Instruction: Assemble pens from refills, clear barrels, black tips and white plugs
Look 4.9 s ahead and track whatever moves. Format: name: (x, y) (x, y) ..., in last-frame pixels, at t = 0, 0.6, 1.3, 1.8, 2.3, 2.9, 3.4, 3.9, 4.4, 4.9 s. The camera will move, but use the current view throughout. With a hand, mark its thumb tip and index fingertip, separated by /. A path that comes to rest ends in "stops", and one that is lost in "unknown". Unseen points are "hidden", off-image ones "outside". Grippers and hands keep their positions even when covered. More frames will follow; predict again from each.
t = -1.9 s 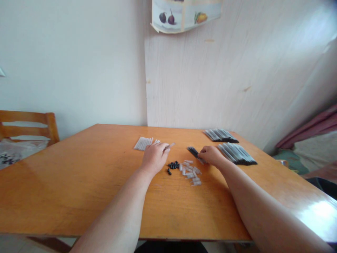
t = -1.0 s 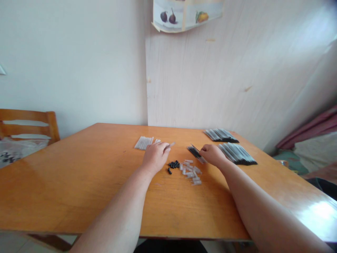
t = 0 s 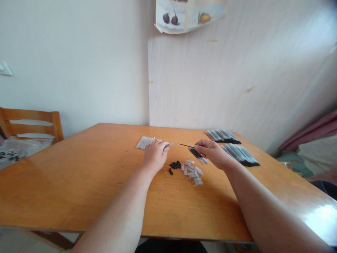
clear pen barrel: (167, 145) (170, 151) (173, 150) (170, 147) (170, 146) (173, 148) (175, 149) (175, 150) (175, 150) (177, 153)
black ink refill: (189, 146) (187, 149) (174, 149) hidden hidden hidden hidden hidden hidden hidden
small black pen tip: hidden hidden hidden hidden (172, 169) (187, 145) (185, 145) (184, 146) (184, 148) (186, 150)
left hand: (168, 149)/(170, 147) (172, 153)/(175, 152) (174, 153)/(177, 152) (172, 149)/(172, 149) (171, 149)/(172, 148) (175, 151)/(177, 151) (176, 152)/(178, 152) (176, 152)/(178, 152) (177, 153)/(179, 153) (178, 155)/(181, 155)
right hand: (195, 147)/(197, 151) (196, 146)/(197, 145) (195, 141)/(193, 146) (177, 169)/(178, 170) (175, 171)/(176, 173) (189, 145)/(189, 146) (188, 146)/(188, 146) (186, 147)/(186, 147) (186, 148)/(186, 148) (186, 148)/(190, 156)

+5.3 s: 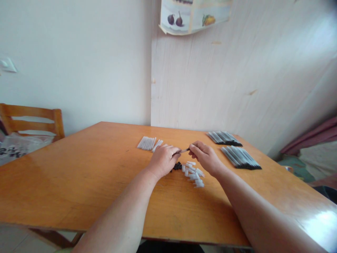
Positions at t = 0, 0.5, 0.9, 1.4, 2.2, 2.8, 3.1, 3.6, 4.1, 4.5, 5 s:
clear pen barrel: (179, 153) (179, 152) (179, 153) (179, 145) (175, 147) stops
small black pen tip: (189, 150) (189, 149) (189, 150) (177, 134) (168, 139) (167, 138) (167, 138) (165, 138) (166, 137) (167, 137) (165, 134)
left hand: (180, 155)/(182, 155) (180, 155)/(183, 155) (181, 155)/(183, 155) (182, 146)/(183, 146) (168, 138)/(169, 139) (167, 138)/(167, 138) (166, 138)/(166, 137) (165, 138)/(165, 137) (166, 137)/(166, 136) (166, 138)/(167, 136) (178, 144)/(180, 147)
right hand: (191, 146)/(190, 152) (191, 145)/(190, 153) (190, 145)/(190, 156) (178, 157)/(179, 159) (181, 153)/(180, 160) (182, 152)/(180, 160) (181, 153)/(183, 156) (181, 154)/(183, 155) (185, 153)/(188, 160) (186, 153)/(192, 161) (186, 149)/(187, 156)

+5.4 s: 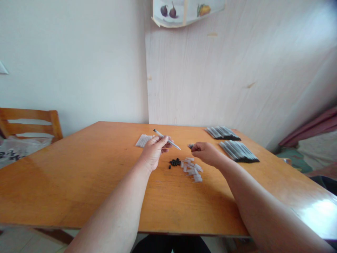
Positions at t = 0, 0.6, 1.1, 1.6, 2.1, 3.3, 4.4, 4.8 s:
clear pen barrel: (167, 139) (166, 139) (166, 139) (169, 141) (169, 141) (168, 141) (176, 145) (186, 134)
translucent white plug: hidden (191, 149) (183, 148) (182, 150) (182, 148) (182, 148) hidden hidden
left hand: (169, 137)/(169, 140) (168, 137)/(168, 140) (168, 137)/(168, 139) (171, 138)/(171, 141) (172, 139)/(171, 142) (172, 138)/(170, 139) (170, 147)/(173, 136) (165, 143)/(166, 134)
right hand: (194, 155)/(194, 155) (192, 155)/(193, 156) (185, 152)/(187, 153) (183, 152)/(185, 153) (182, 150)/(185, 152) (184, 149)/(184, 150) (185, 148)/(186, 151) (195, 138)/(196, 142)

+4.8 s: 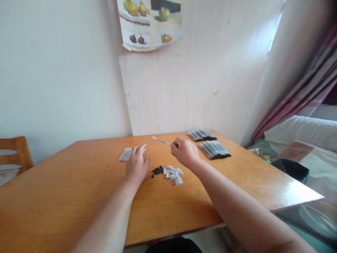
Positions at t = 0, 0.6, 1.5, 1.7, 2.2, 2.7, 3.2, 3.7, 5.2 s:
clear pen barrel: (165, 143) (212, 145) (206, 150) (206, 150) (202, 152) (202, 152) (202, 152) (202, 152) hidden
row of clear pen barrels: (127, 155) (127, 155) (127, 155) (127, 155) (127, 155) (127, 155) (127, 155) (131, 156) (136, 154)
left hand: (147, 155)/(146, 146) (148, 155)/(147, 147) (148, 155)/(147, 148) (148, 155)/(147, 148) (148, 155)/(147, 148) (147, 155)/(146, 149) (130, 155)/(130, 150) (124, 158)/(124, 154) (142, 154)/(135, 149)
right hand: (173, 145)/(175, 149) (215, 144)/(215, 149) (216, 151)/(217, 154) (215, 152)/(217, 156) (217, 152)/(218, 156) (216, 151)/(215, 154) (211, 153)/(211, 155) (206, 155)/(206, 155) (183, 151)/(185, 157)

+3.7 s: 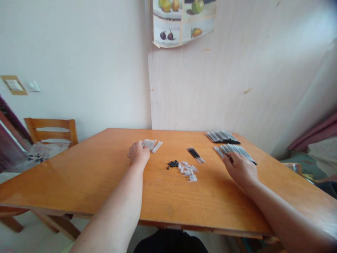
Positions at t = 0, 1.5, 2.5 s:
row of clear pen barrels: (150, 145) (155, 144) (165, 149)
left hand: (144, 147)/(144, 143) (159, 146)/(153, 140) (168, 149)/(163, 144)
right hand: (225, 157)/(225, 158) (200, 149)/(201, 155) (201, 149)/(201, 154)

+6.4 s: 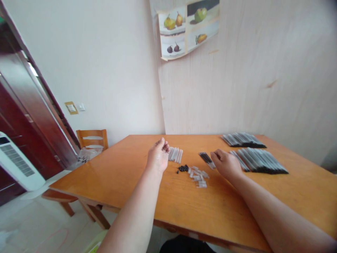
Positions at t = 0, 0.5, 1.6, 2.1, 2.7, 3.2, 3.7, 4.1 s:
clear pen barrel: hidden (165, 150) (171, 149) (165, 144) (166, 140) (176, 144) (181, 151) (180, 152)
black ink refill: hidden hidden hidden hidden (207, 159) (209, 159) (201, 151) (198, 154)
left hand: (164, 139)/(163, 142) (166, 146)/(168, 149) (170, 154)/(168, 155) (168, 143)/(167, 141) (169, 141)/(169, 139) (177, 145)/(177, 141) (183, 152)/(186, 151) (182, 153)/(185, 152)
right hand: (213, 154)/(215, 161) (215, 153)/(217, 160) (215, 154)/(218, 161) (215, 161)/(217, 163) (216, 164)/(218, 166) (218, 162)/(219, 165) (210, 155)/(212, 160) (208, 157)/(211, 163)

